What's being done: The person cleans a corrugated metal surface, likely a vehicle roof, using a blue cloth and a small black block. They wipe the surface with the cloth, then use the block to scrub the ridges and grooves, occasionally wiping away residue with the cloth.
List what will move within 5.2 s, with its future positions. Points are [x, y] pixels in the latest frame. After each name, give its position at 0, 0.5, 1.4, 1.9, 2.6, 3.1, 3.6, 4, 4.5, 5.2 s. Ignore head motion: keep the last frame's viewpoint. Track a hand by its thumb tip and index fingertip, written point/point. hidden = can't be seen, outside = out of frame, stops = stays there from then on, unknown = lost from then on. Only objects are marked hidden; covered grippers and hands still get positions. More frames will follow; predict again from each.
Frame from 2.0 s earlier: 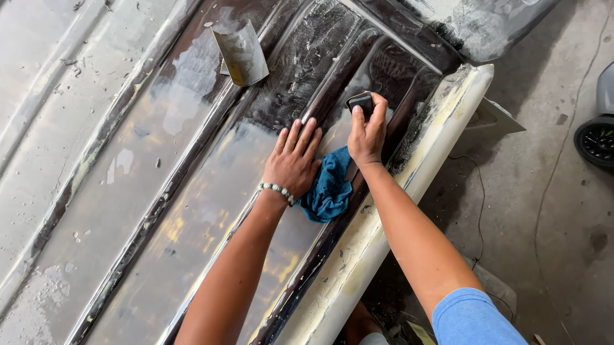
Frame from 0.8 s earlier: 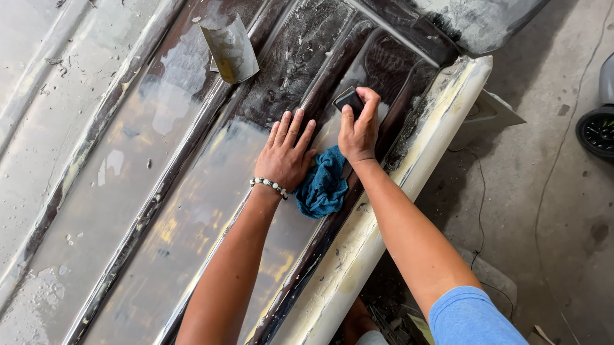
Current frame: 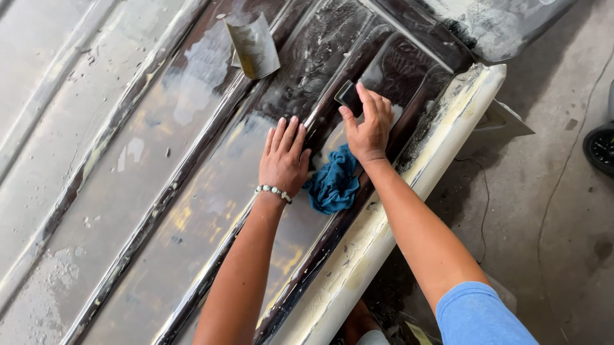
small black sanding block: [350, 97] [305, 149] [337, 146] [348, 150] [397, 122] [380, 143] [385, 134] [385, 137] [401, 116] [384, 142]
left hand: [307, 152]/[301, 126] [299, 170]/[287, 139] [301, 174]/[302, 154] [347, 161]/[334, 145] [394, 125]/[382, 119] [382, 149]/[371, 147] [393, 137]/[378, 129] [393, 138]/[381, 131] [409, 120]/[393, 114] [391, 144]/[376, 140]
right hand: [340, 108]/[360, 84] [303, 158]/[301, 145] [323, 156]/[343, 141] [413, 126]/[427, 112] [406, 135]/[413, 121] [403, 134]/[412, 121] [409, 137]/[419, 121] [411, 138]/[420, 121] [412, 134]/[422, 119] [413, 134]/[423, 116]

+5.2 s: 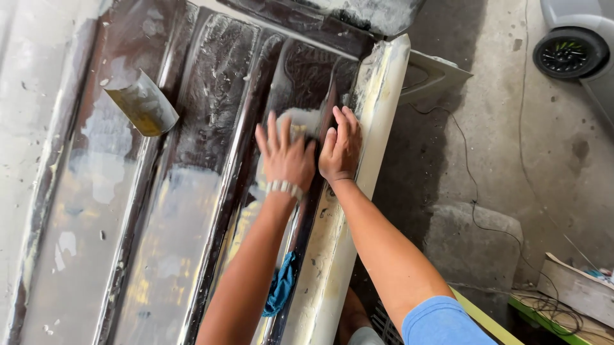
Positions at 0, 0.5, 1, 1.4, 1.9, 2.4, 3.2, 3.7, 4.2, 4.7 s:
small black sanding block: [309, 143] [304, 165] [292, 208] [302, 177] [318, 122] [316, 109] [285, 231] [284, 236] [275, 269] [275, 271]
left hand: [314, 143]/[302, 143] [308, 170]/[297, 165] [296, 214]/[284, 209] [305, 181]/[294, 177] [320, 128]/[305, 122] [321, 117]/[308, 114] [289, 237]/[277, 233] [289, 241]/[278, 236] [280, 266]/[268, 260] [278, 275]/[267, 272]
right hand: [332, 126]/[335, 106] [330, 125]/[334, 104] [330, 124]/[335, 103] [328, 125]/[332, 104] [331, 129]/[334, 105] [330, 126]/[334, 105] [329, 120]/[330, 99] [303, 163]/[306, 137] [306, 154]/[305, 132] [305, 156]/[303, 134]

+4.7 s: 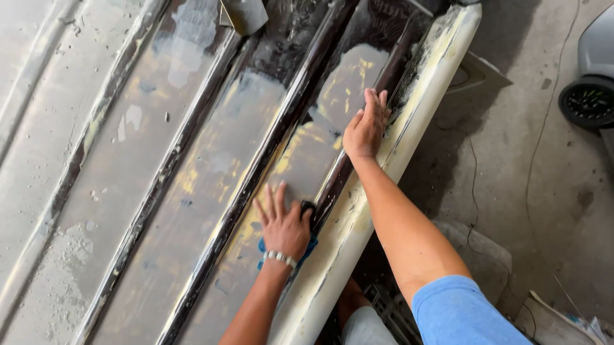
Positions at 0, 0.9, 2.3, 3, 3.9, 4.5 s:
small black sanding block: [307, 209] [322, 183] [331, 162] [391, 61] [376, 95] [384, 81]
left hand: [310, 213]/[299, 209] [327, 187]/[314, 181] [335, 166]/[322, 161] [395, 67]/[381, 58] [379, 100]/[368, 87] [389, 85]/[375, 76]
right hand: [363, 109]/[368, 87] [365, 106]/[370, 88] [379, 111]/[387, 98] [384, 116]/[394, 102] [380, 116]/[385, 102] [380, 118]/[387, 103]

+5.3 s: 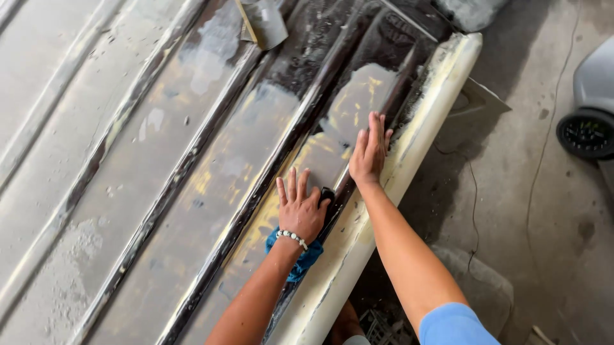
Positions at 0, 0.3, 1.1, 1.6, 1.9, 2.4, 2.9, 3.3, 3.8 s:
small black sanding block: [326, 196] [312, 196] [275, 194] [291, 164] [282, 185] [298, 149] [292, 164] [306, 147] [304, 129]
left hand: [328, 199]/[316, 190] [318, 203]/[305, 192] [260, 204]/[257, 189] [256, 206]/[256, 184] stops
right hand: [367, 129]/[376, 111] [320, 209]/[310, 180] [271, 203]/[276, 186] [284, 179]/[286, 158] [275, 199]/[274, 178] [292, 157]/[296, 141] [287, 170]/[288, 154] [295, 154]/[295, 140] [300, 131]/[303, 117]

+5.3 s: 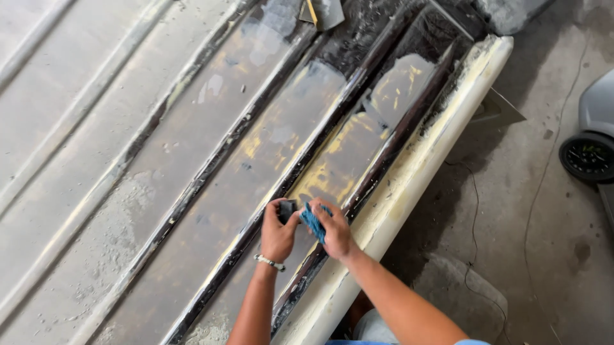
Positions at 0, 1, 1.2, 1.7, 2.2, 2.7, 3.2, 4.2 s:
small black sanding block: [286, 210] [308, 194] [313, 191] [296, 171] hidden hidden hidden [268, 271]
blue cloth: [315, 221] [325, 186] [338, 174] [301, 224] [402, 72] [376, 129] [401, 106] [337, 178]
left hand: [297, 214]/[283, 200] [323, 204]/[329, 201] [326, 194]/[327, 186] [301, 169]/[298, 163] [337, 171]/[344, 154] [337, 169]/[342, 156] [337, 166]/[341, 150] [269, 264]/[266, 262]
right hand: [316, 208]/[306, 213] [326, 166]/[325, 181] [331, 167]/[338, 153] [287, 237]/[282, 208] [393, 75]/[402, 57] [366, 138]/[376, 113] [399, 98]/[401, 79] [327, 181]/[333, 158]

